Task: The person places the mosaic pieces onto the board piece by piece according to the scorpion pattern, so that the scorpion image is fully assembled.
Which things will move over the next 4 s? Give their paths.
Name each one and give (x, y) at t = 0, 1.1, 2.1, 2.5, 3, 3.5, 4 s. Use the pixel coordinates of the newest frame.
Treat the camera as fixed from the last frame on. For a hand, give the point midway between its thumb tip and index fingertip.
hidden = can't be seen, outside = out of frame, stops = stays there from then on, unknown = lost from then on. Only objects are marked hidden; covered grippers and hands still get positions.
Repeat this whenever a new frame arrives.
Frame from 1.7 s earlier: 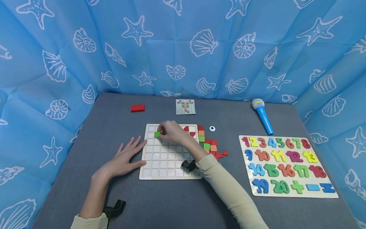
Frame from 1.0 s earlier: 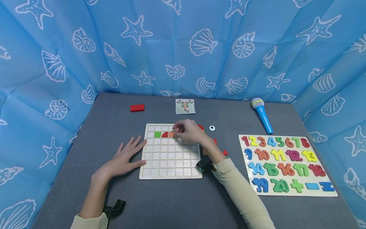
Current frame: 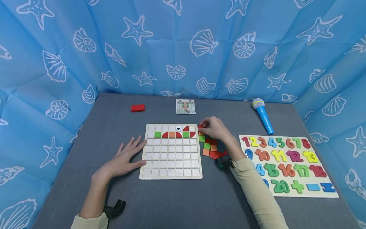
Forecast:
red quarter-circle tile: (201, 127) (174, 128) (157, 128) stops
right hand: (203, 128) (178, 127) (161, 128) (161, 129) (172, 129) (199, 136) (211, 141)

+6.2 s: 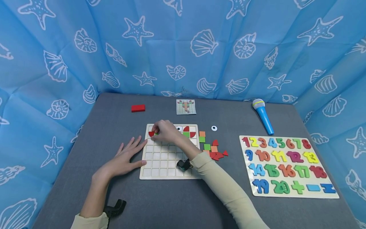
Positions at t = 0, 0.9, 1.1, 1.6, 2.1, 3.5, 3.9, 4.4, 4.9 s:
green square tile: (207, 147) (207, 147) (207, 147) (207, 147) (207, 147) (208, 147) (205, 145) (177, 141) (165, 141)
right hand: (156, 136) (158, 135) (164, 133) (189, 133) (208, 136) (210, 147) (208, 145) (182, 143) (169, 142)

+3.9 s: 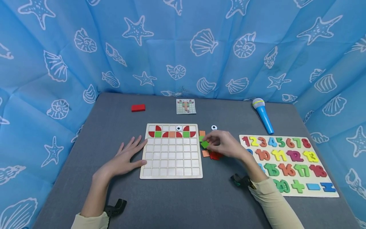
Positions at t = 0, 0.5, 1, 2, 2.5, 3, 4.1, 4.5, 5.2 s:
green square tile: (205, 144) (177, 141) (165, 140) stops
green square tile: (201, 139) (201, 139) (201, 139) (202, 139) (202, 139) (203, 142) (186, 141) (179, 140) (179, 141)
right hand: (208, 145) (182, 142) (169, 142) (198, 141) (205, 140) (206, 143) (191, 141) (184, 142) (188, 140)

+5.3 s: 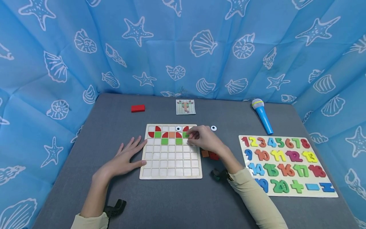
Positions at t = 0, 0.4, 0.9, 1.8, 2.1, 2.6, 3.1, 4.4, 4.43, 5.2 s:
round eye tile: (214, 128) (214, 128) (214, 128) (210, 127) (200, 127) (179, 128) (167, 127) stops
right hand: (191, 139) (205, 132) (216, 128) (212, 128) (203, 126) (182, 126) (169, 126) (182, 129) (183, 129) (213, 141)

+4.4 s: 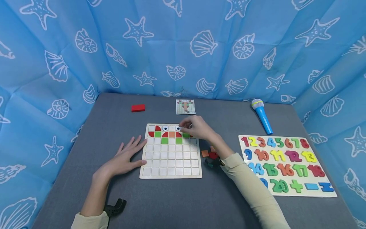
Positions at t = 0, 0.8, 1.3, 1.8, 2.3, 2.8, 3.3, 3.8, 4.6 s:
red quarter-circle tile: hidden hidden (216, 142) (207, 139) (186, 149) (178, 148) stops
right hand: (183, 129) (213, 141) (219, 143) (211, 141) (190, 149) (181, 149) (181, 148) (199, 140) (213, 155)

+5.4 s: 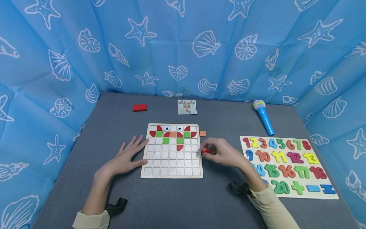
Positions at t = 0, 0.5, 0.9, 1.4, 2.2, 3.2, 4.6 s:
red quarter-circle tile: (205, 151) (185, 150) (172, 145) (166, 147) stops
orange square tile: (203, 134) (203, 134) (203, 134) (203, 134) (203, 134) (203, 133) (180, 140)
right hand: (205, 154) (188, 151) (174, 147) (167, 147) (167, 149) (205, 133) (186, 140)

